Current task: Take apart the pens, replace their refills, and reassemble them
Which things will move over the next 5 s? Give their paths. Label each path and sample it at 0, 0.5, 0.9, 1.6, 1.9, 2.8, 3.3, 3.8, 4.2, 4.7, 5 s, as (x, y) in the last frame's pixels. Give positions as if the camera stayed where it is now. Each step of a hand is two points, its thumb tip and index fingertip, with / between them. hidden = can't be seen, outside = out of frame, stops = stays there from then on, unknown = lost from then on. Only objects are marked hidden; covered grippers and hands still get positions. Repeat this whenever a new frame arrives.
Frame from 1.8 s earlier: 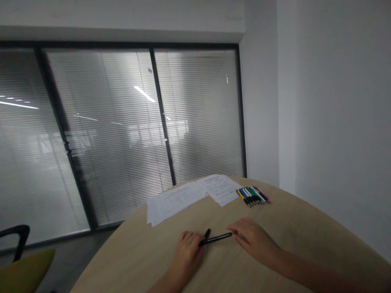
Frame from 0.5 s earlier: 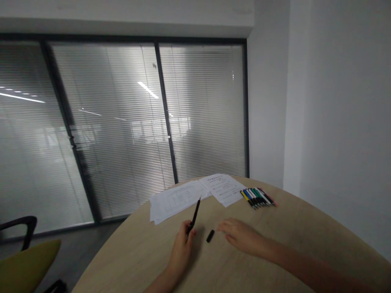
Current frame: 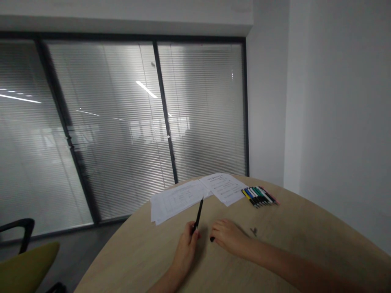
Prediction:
black pen body: (198, 216) (207, 221) (220, 236) (218, 232) (220, 233) (222, 237) (223, 240) (226, 242) (228, 245) (225, 241) (225, 241)
black pen grip sleeve: (213, 238) (245, 256) (249, 258) (255, 273) (255, 273) (255, 273) (255, 273) (255, 273) hidden hidden hidden
small pen spring: (252, 230) (252, 230) (252, 230) (253, 229) (254, 229) (251, 233) (249, 236) (249, 238) (249, 244) (247, 236) (246, 235)
left hand: (197, 230)/(199, 227) (202, 235)/(203, 230) (207, 244)/(211, 240) (208, 242)/(212, 238) (208, 242)/(211, 238) (207, 243)/(212, 240) (209, 246)/(214, 242) (210, 247)/(215, 244) (212, 248)/(218, 246) (212, 247)/(216, 243) (213, 247)/(216, 243)
right hand: (215, 239)/(212, 241) (248, 257)/(243, 259) (249, 260)/(243, 258) (260, 236)/(254, 237) (259, 238)/(258, 244) (259, 234)/(255, 235) (257, 236)/(254, 239) (257, 239)/(249, 239) (255, 243)/(248, 242) outside outside

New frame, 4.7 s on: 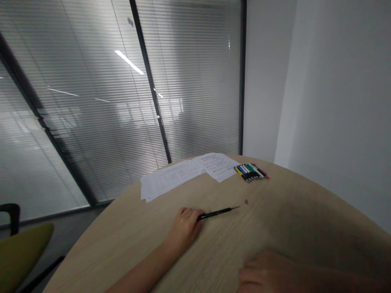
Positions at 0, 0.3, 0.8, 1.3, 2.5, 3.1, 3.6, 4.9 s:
black pen body: (214, 213) (213, 213) (213, 212) (215, 216) (222, 223) (225, 236) (220, 221) (220, 219)
black pen grip sleeve: hidden hidden (251, 201) (249, 205) (243, 219) (242, 231) (235, 216) (230, 213)
left hand: (200, 219)/(204, 216) (201, 220)/(204, 216) (201, 219)/(204, 216) (203, 222)/(205, 219) (207, 227)/(211, 226) (217, 240)/(221, 238) (210, 228)/(213, 225) (209, 226)/(212, 223)
right hand: outside outside (250, 204)/(246, 203) (250, 208)/(244, 208) (245, 221)/(240, 222) (241, 238)/(237, 236) (250, 222)/(242, 205) (251, 201)/(247, 197)

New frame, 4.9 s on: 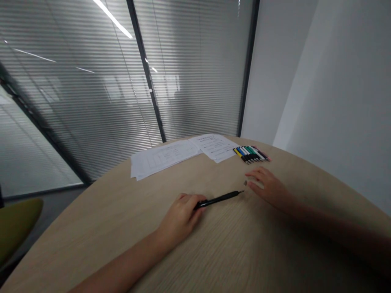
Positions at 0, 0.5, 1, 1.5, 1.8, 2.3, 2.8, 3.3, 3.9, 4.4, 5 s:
black pen body: (215, 200) (210, 197) (210, 198) (212, 199) (214, 199) (213, 200) (213, 198) (213, 199) (214, 201) (215, 204) (221, 207)
black pen grip sleeve: (232, 195) (226, 190) (226, 191) (229, 195) (230, 194) (229, 194) (228, 191) (229, 194) (229, 195) (231, 200) (236, 203)
silver pen tip cone: (246, 182) (246, 182) hidden hidden hidden (247, 185) (244, 184) (243, 188) (244, 190) (244, 196) (248, 196)
left hand: (202, 207)/(205, 204) (198, 205)/(203, 201) (198, 205)/(203, 201) (199, 206)/(204, 201) (201, 206)/(205, 202) (201, 206)/(205, 202) (200, 205)/(204, 202) (200, 206)/(206, 203) (199, 206)/(206, 204) (203, 209)/(208, 208) (204, 212)/(210, 213)
right hand: (248, 182)/(244, 178) (249, 184)/(243, 183) (248, 179)/(240, 170) (250, 179)/(241, 181) (244, 183)/(237, 180) (241, 187)/(241, 190) (239, 191)/(237, 188) (238, 195)/(236, 193) (239, 196)/(235, 195) (238, 201)/(236, 200) (238, 195)/(249, 213)

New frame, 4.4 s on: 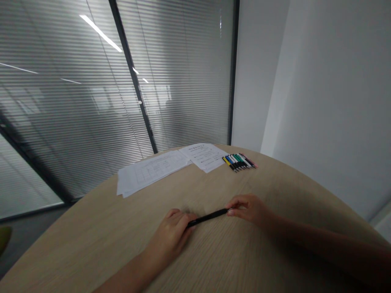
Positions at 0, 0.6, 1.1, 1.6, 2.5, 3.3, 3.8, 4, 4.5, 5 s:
black pen grip sleeve: (221, 212) (225, 215) (224, 213) (217, 206) (219, 211) (226, 219) (222, 212) (216, 206) (222, 215) (218, 208)
silver pen tip cone: (229, 210) (231, 210) (233, 210) (225, 203) (227, 209) (230, 209) (231, 209) (226, 203) stops
left hand: (192, 225)/(198, 223) (193, 229)/(199, 229) (192, 228)/(199, 226) (191, 220)/(197, 213) (193, 223)/(197, 219) (192, 228)/(200, 226) (190, 224)/(197, 219) (190, 220)/(195, 215) (193, 228)/(199, 224) (189, 220)/(195, 215)
right hand: (228, 213)/(226, 212) (227, 207)/(239, 224) (227, 201)/(237, 222) (226, 208)/(223, 204) (226, 213)/(228, 212) (225, 208)/(239, 226) (229, 199)/(223, 208) (228, 210)/(223, 200) (228, 210)/(235, 223) (226, 214)/(221, 201)

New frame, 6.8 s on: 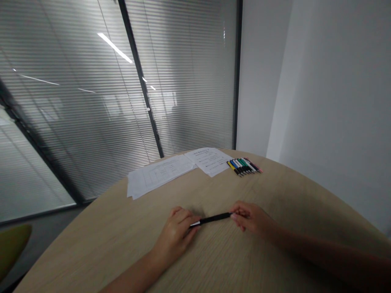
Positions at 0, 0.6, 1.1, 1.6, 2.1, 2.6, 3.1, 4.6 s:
black pen body: (210, 220) (212, 223) (209, 214) (210, 227) (220, 214) (239, 189) stops
black pen grip sleeve: (224, 216) (225, 219) (224, 212) (228, 237) (232, 227) (240, 202) (240, 197) (240, 201)
silver pen tip cone: (232, 213) hidden hidden (239, 243) (238, 235) (241, 212) (240, 207) (241, 210)
right hand: (230, 218)/(231, 219) (231, 219)/(233, 222) (231, 213)/(230, 215) (220, 224)/(212, 220) (204, 205)/(203, 205) (232, 162)/(238, 173) (236, 156)/(240, 169) (232, 161)/(239, 172)

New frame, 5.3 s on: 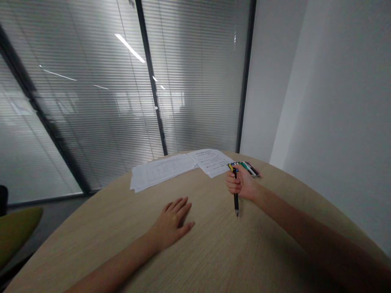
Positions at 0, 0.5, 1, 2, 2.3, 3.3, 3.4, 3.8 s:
black pen body: (236, 191) (237, 193) (237, 186) (225, 169) stops
black pen grip sleeve: (236, 204) (242, 203) (243, 195) hidden hidden hidden hidden hidden
silver pen tip cone: (237, 212) (245, 210) (247, 201) hidden hidden hidden hidden hidden
right hand: (231, 166)/(236, 176) (227, 176)/(229, 179) (230, 179)/(230, 179) (222, 171)/(223, 167) (225, 171)/(226, 169) (231, 173)/(233, 174) stops

